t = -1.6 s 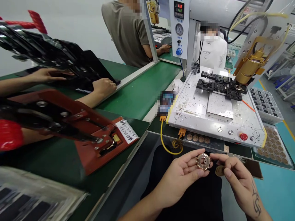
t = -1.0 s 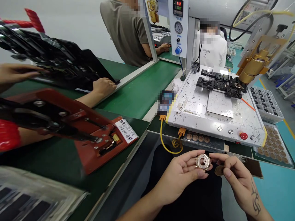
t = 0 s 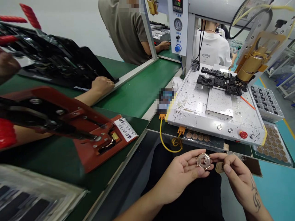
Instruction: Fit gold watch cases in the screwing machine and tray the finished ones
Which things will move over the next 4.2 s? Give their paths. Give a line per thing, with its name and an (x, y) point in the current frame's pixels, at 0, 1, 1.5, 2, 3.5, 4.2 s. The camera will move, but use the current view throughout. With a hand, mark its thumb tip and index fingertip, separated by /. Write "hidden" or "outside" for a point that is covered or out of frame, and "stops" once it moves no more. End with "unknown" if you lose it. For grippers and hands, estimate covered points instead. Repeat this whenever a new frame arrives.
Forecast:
gold watch case: (204, 161) (204, 161) (204, 161) (203, 160) (179, 161) (151, 150)
round brown disc: (220, 167) (204, 162) (204, 162) (203, 160) (179, 161) (151, 150)
left hand: (208, 172)/(206, 151) (203, 160)/(208, 150) (203, 161)/(209, 151) (205, 165)/(208, 153) (180, 163)/(181, 162) outside
right hand: (225, 165)/(224, 171) (208, 158)/(210, 165) (207, 159)/(210, 166) (207, 160)/(210, 167) (184, 166)/(176, 157) (147, 156)/(141, 144)

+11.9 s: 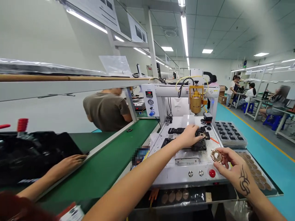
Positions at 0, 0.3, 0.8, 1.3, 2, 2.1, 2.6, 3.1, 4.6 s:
gold watch case: (203, 136) (203, 131) (202, 125) (183, 137) (164, 176) (167, 185) outside (185, 219) (175, 219)
gold watch case: (217, 156) (238, 157) (210, 135) (202, 136) (196, 132) stops
round brown disc: hidden hidden hidden hidden hidden hidden (186, 204) hidden (187, 210)
clear strip of brown discs: (180, 196) (180, 196) (180, 196) (180, 196) (180, 196) (180, 196) (184, 203) (180, 198) (178, 197)
left hand: (202, 138)/(200, 130) (204, 136)/(202, 133) (206, 128)/(204, 127) (188, 142)/(189, 138) (164, 183)/(167, 168) (168, 195)/(171, 180) outside/(189, 217) outside/(190, 215) (174, 215)/(180, 206)
right hand: (215, 162)/(216, 152) (237, 162)/(236, 153) (208, 138)/(209, 135) (201, 136)/(202, 136) (226, 153)/(226, 153) (227, 168)/(232, 168) (202, 208)/(197, 207) (191, 207)/(186, 200) (190, 207)/(194, 211)

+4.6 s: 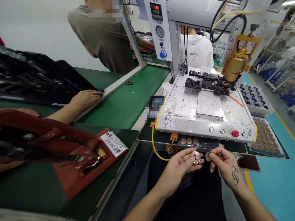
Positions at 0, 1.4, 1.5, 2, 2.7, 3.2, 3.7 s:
gold watch case: (195, 158) (194, 165) (195, 165) (197, 166) (196, 165) (192, 160) (180, 165)
round brown disc: (209, 157) (200, 166) (197, 166) (195, 167) (195, 166) (191, 161) (177, 168)
left hand: (197, 157)/(198, 150) (191, 164)/(198, 153) (191, 165)/(198, 153) (193, 165)/(200, 153) (197, 172)/(201, 156) (191, 167)/(188, 156) (180, 166)/(181, 168)
right hand: (210, 154)/(210, 155) (203, 161)/(208, 168) (203, 161)/(206, 167) (200, 163)/(203, 170) (201, 165)/(205, 171) (195, 158)/(196, 162) (182, 173)/(177, 160)

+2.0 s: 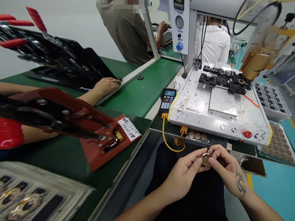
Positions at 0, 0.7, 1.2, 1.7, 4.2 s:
gold watch case: (206, 160) (206, 159) (202, 155) (184, 164) hidden
round brown disc: (206, 160) (206, 160) (202, 154) (189, 158) hidden
left hand: (204, 158)/(210, 148) (207, 165)/(210, 151) (201, 160)/(198, 149) (190, 157)/(191, 159) unknown
right hand: (210, 157)/(212, 164) (210, 159)/(213, 166) (205, 152)/(205, 156) (191, 164)/(188, 151) outside/(29, 58)

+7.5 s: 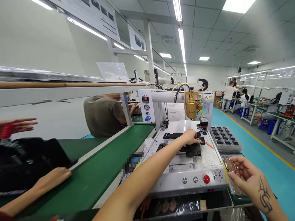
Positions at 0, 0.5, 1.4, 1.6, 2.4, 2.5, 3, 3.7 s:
gold watch case: hidden hidden (168, 150) (161, 159) (169, 215) (174, 220) outside outside
gold watch case: (229, 165) (220, 147) (197, 140) stops
clear strip of brown discs: (173, 206) (173, 206) (173, 206) (173, 206) (173, 206) (173, 206) (166, 206) (174, 204)
left hand: (199, 140)/(198, 137) (202, 139)/(201, 136) (168, 156)/(171, 148) (160, 166)/(164, 157) outside/(169, 210) outside/(176, 217) outside outside
right hand: (227, 171)/(228, 160) (218, 150)/(219, 146) (197, 141)/(196, 140) (196, 140)/(196, 140) (220, 175)/(225, 172) (219, 178)/(225, 175) (179, 215)/(174, 212) outside

